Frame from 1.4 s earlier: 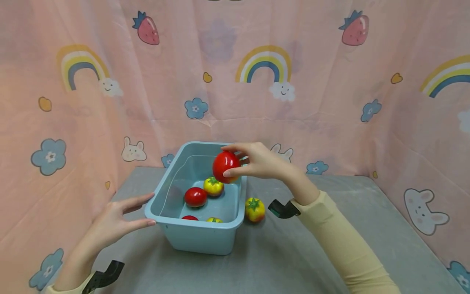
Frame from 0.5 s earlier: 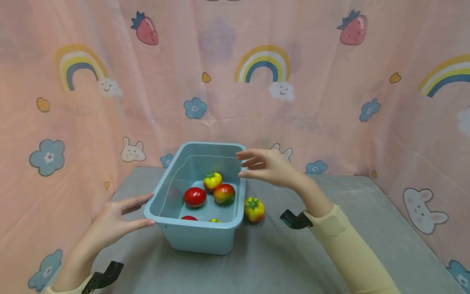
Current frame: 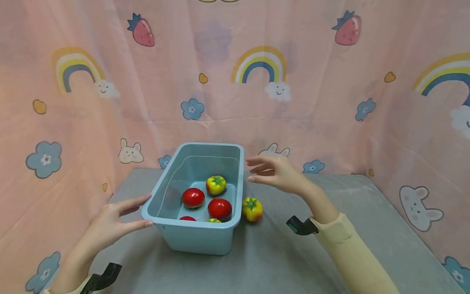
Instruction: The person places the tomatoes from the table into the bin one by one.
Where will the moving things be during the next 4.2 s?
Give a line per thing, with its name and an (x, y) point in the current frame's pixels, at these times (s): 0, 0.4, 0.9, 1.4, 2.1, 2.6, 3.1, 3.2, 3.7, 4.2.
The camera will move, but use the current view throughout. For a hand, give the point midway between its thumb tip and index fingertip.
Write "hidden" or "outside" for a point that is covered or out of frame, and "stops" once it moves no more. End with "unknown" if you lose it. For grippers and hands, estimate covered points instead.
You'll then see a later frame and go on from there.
right hand: (254, 171) (260, 175) (264, 180) (267, 187) (269, 199) (267, 204) (261, 204) (260, 204) (256, 206) (255, 206)

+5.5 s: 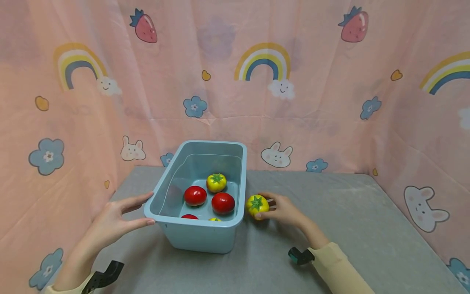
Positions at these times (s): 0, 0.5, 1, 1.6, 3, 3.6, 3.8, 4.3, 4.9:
yellow tomato with green stem: (257, 207) (258, 205) (261, 202) (262, 200) (264, 188) (262, 183) (261, 181) (250, 175) (235, 170)
right hand: (263, 203) (265, 203) (266, 200) (267, 198) (270, 185) (267, 182) (265, 179) (256, 174) (240, 169)

